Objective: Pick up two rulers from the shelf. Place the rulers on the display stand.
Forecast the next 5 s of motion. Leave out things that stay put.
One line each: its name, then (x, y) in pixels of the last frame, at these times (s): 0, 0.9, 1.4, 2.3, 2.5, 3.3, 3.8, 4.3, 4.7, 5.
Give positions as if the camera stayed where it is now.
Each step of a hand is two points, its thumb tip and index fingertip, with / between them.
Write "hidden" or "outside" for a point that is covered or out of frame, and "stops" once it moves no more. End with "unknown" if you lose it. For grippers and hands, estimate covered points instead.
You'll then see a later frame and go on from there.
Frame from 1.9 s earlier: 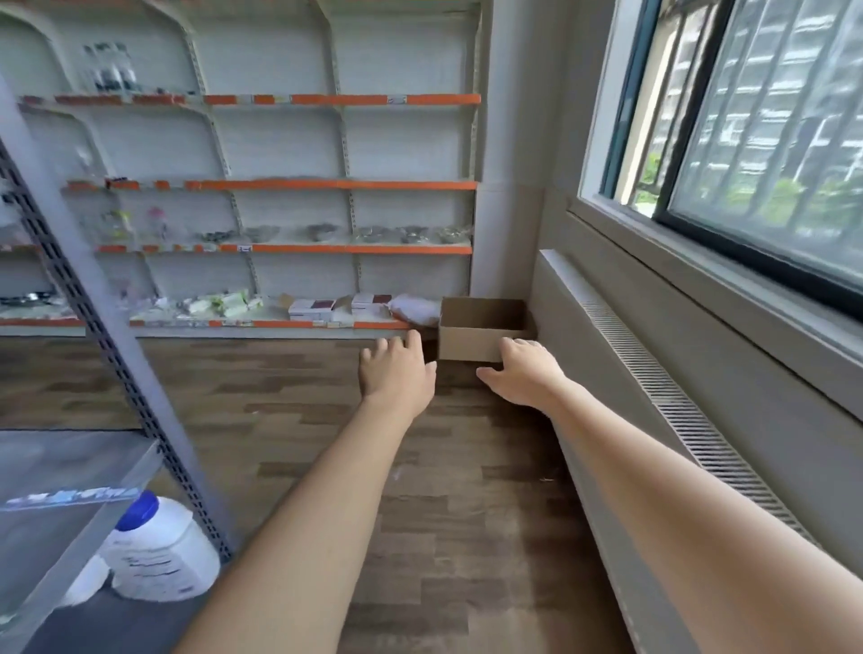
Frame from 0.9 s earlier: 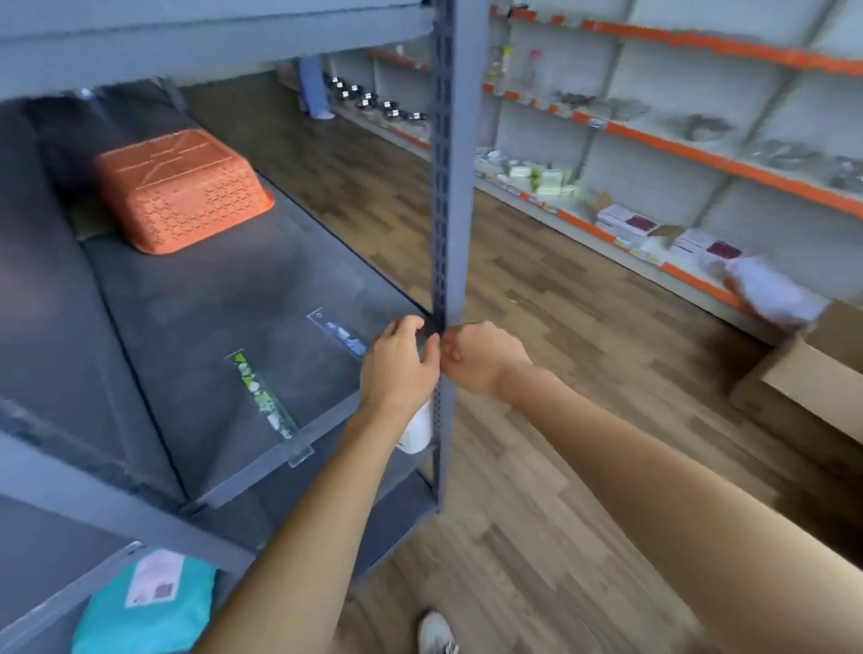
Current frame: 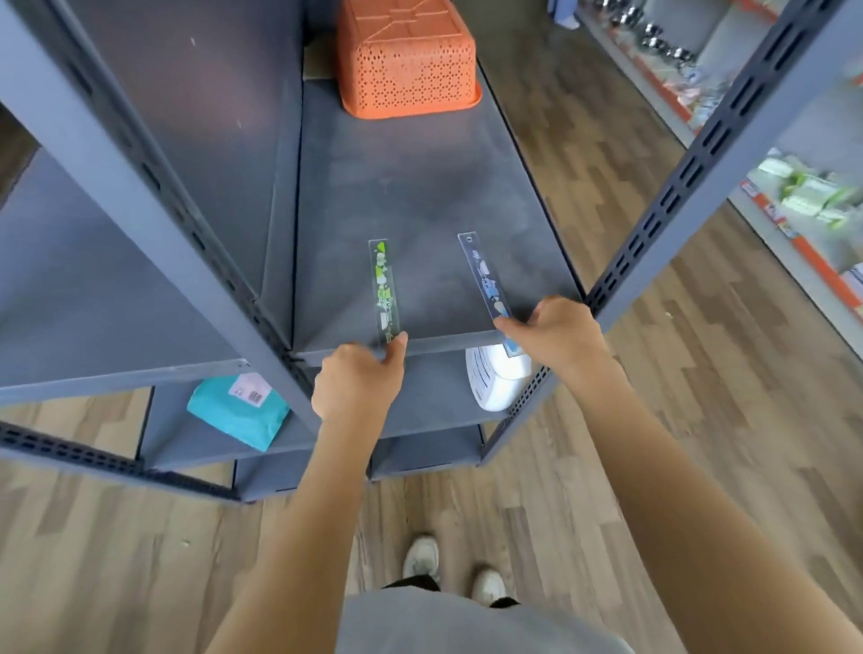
clear straight ruler with green print: (386, 294) (394, 294) (506, 299) outside outside outside outside outside outside outside
clear straight ruler with blue print: (489, 291) (487, 288) (519, 280) outside outside outside outside outside outside outside
left hand: (402, 333)/(371, 376) (410, 337)/(413, 330) (463, 335)/(466, 358) outside outside outside outside outside outside outside
right hand: (496, 319)/(536, 336) (495, 331)/(510, 353) (560, 339)/(549, 339) outside outside outside outside outside outside outside

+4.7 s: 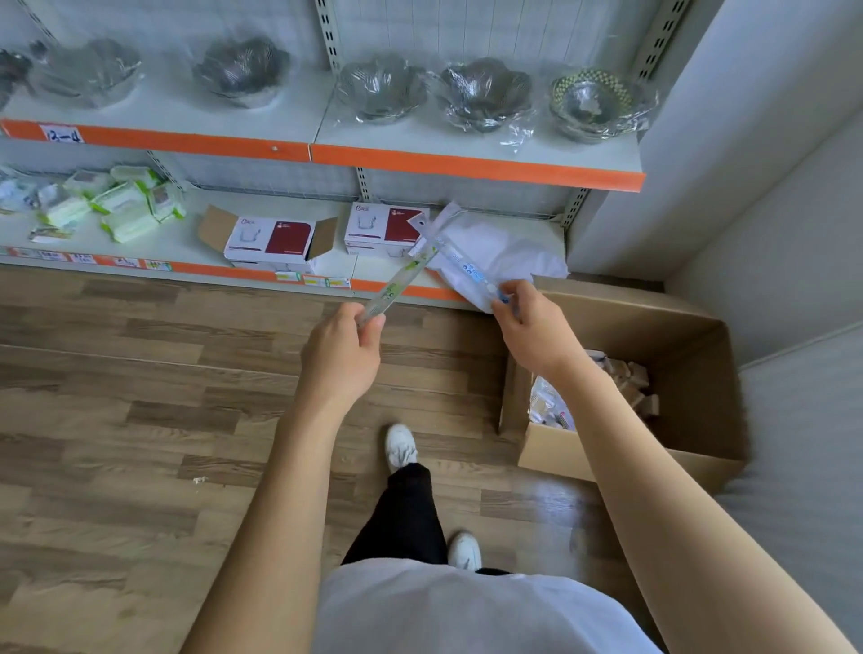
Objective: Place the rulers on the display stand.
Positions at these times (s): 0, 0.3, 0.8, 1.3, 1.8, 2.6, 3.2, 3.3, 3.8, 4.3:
clear straight ruler with green print: (399, 283) (364, 183) (357, 64) outside outside outside outside outside outside outside
clear straight ruler with blue print: (462, 262) (401, 122) outside outside outside outside outside outside outside outside
left hand: (375, 310)/(366, 313) (346, 200)/(340, 205) (331, 91)/(328, 86) outside outside outside outside outside outside outside
right hand: (497, 296)/(501, 283) (456, 202)/(461, 196) (431, 92)/(435, 89) (472, 1)/outside outside outside outside outside outside outside

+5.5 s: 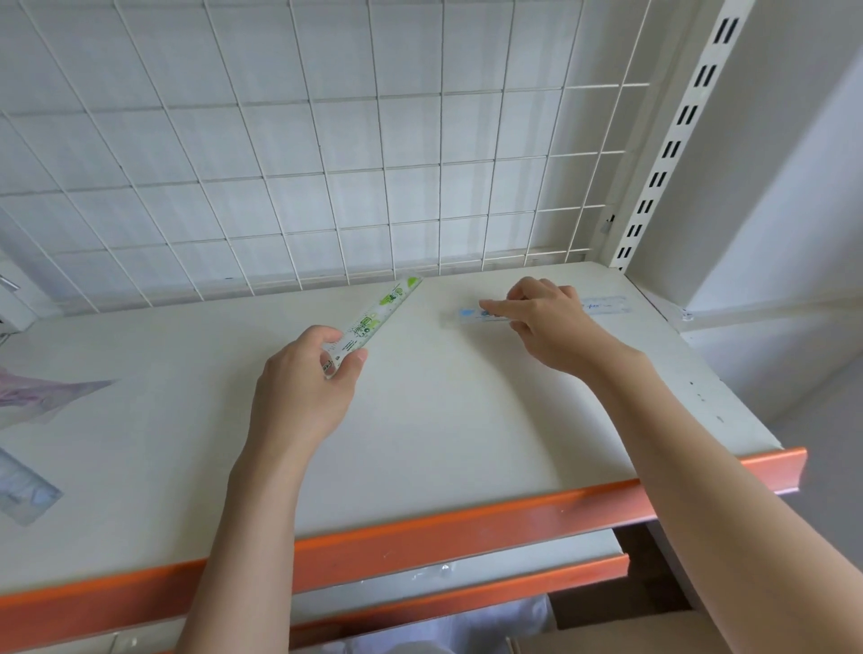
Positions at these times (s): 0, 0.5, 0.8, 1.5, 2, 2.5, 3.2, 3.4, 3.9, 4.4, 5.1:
clear straight ruler with green print: (371, 324) (362, 325) (386, 333) (390, 340) (462, 340) (512, 313) (496, 309) (506, 298) (530, 314) (532, 329) (555, 322)
left hand: (358, 343)/(338, 328) (349, 346)/(331, 331) (371, 349)/(355, 335) (374, 356)/(365, 337) (418, 356)/(424, 346) (470, 324)/(488, 328) (501, 349)/(502, 343) (501, 344)/(498, 338) (433, 344)/(431, 340) (421, 351)/(419, 345) (392, 363)/(391, 355)
right hand: (518, 311)/(479, 294) (511, 305)/(491, 277) (500, 322)/(508, 319) (508, 319)/(505, 308) (536, 324)/(529, 295) (594, 327)/(592, 299) (494, 296)/(510, 294) (503, 290)/(516, 286) (542, 319)/(533, 298) (517, 344)/(512, 337) (486, 336)/(479, 302)

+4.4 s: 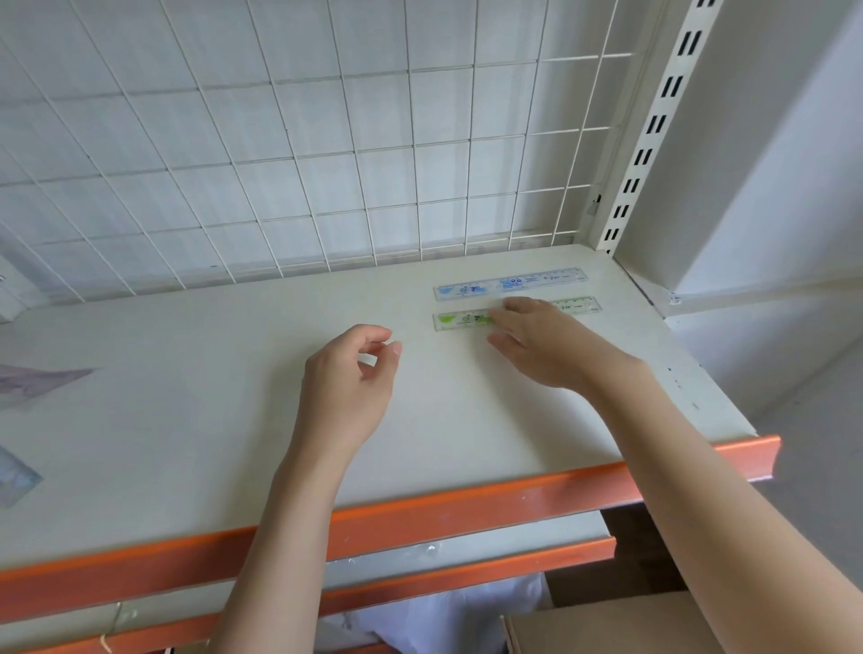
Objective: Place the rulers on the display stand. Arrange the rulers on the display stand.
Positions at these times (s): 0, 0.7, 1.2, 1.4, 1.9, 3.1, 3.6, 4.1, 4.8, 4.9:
clear straight ruler with blue print: (13, 477) (13, 477) (13, 477) (13, 477) (13, 477) outside (8, 395) (8, 357) (135, 374) (158, 373)
left hand: (390, 339)/(390, 332) (360, 351)/(361, 343) (96, 374)/(84, 341) outside outside outside outside outside outside outside
right hand: (492, 331)/(491, 324) (458, 323)/(454, 288) (189, 359)/(201, 325) (28, 399)/(48, 362) outside/(7, 428) outside/(12, 443) (16, 432)/(43, 419) (43, 392)/(50, 400) (143, 398)/(134, 386) (161, 397)/(146, 398)

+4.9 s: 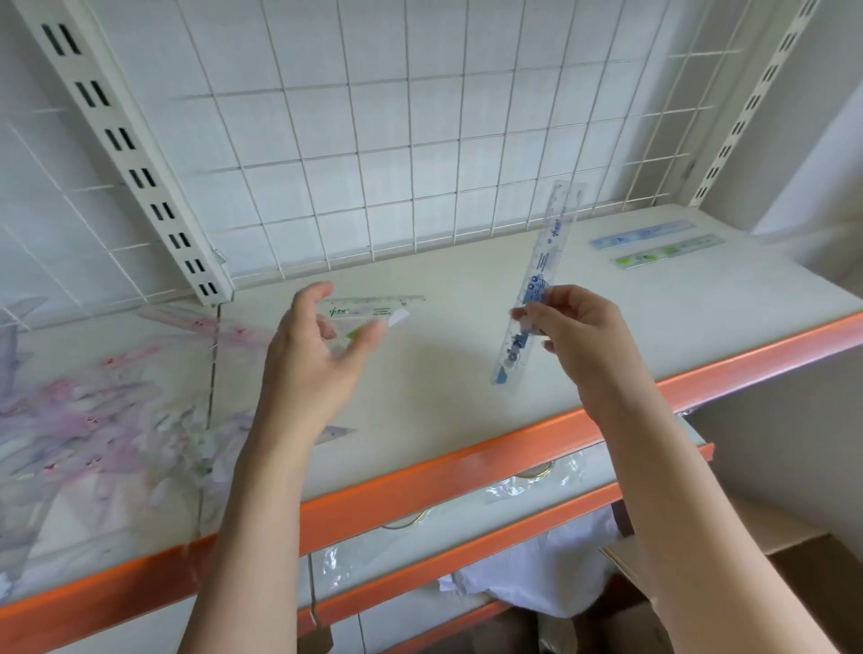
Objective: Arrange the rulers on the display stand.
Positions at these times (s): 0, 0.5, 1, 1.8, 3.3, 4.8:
clear straight ruler with blue print: (537, 283) (666, 257) (711, 253) (641, 222) (621, 242) (621, 242)
clear triangle ruler with green print: (361, 317) (534, 267) (601, 265) (596, 246) (525, 270) (529, 254)
left hand: (372, 316)/(333, 278) (554, 280)/(510, 241) (631, 271)/(587, 242) (624, 249)/(584, 221) (552, 274)/(508, 239) (546, 257)/(511, 230)
right hand: (525, 307)/(525, 305) (667, 273)/(743, 207) (733, 259)/(814, 193) (721, 189)/(741, 174) (627, 231)/(609, 218) (600, 243)/(578, 229)

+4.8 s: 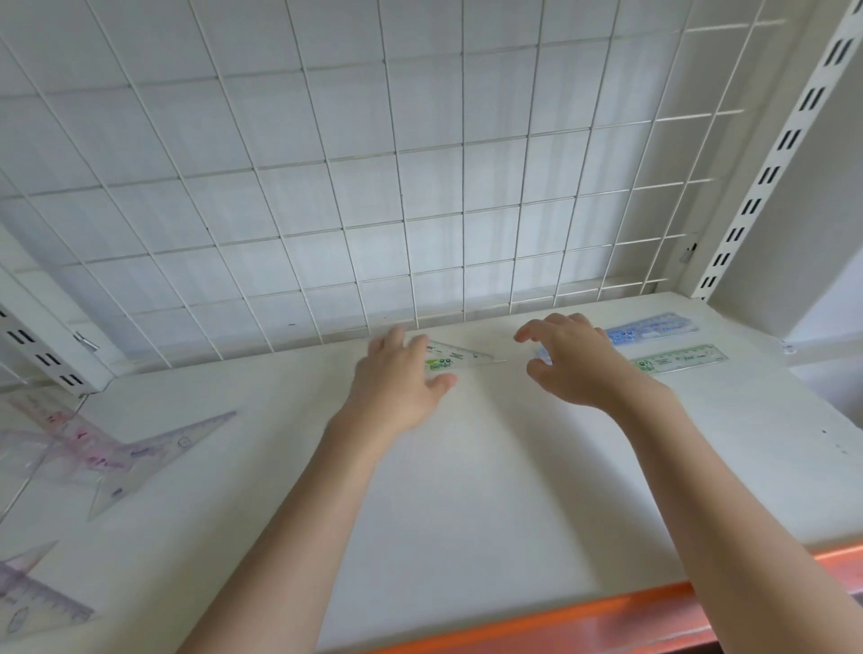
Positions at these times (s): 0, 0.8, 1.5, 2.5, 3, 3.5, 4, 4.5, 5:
clear triangle ruler with green print: (448, 356) (422, 361) stops
clear triangle ruler with purple markings: (151, 456) (151, 456) (151, 456) (133, 476) (136, 492) (153, 495) (243, 446) (407, 439) (429, 408)
clear triangle ruler with purple markings: (34, 604) (34, 604) (34, 604) (34, 604) (34, 604) (41, 565) (68, 471) (264, 440) (309, 445)
left hand: (453, 369)/(424, 327) (420, 402)/(381, 364) outside/(13, 512) (0, 653)/(11, 505) (7, 628)/(18, 498) (23, 573)/(36, 532) (29, 471)/(65, 445) (265, 475)/(227, 425) (297, 463)/(285, 394)
right hand: (532, 354)/(513, 329) (470, 376)/(457, 348) (146, 489)/(154, 448) (132, 484)/(135, 466) (138, 501)/(130, 486) (151, 505)/(133, 494) (229, 456)/(236, 436) (384, 476)/(418, 425) (422, 430)/(440, 376)

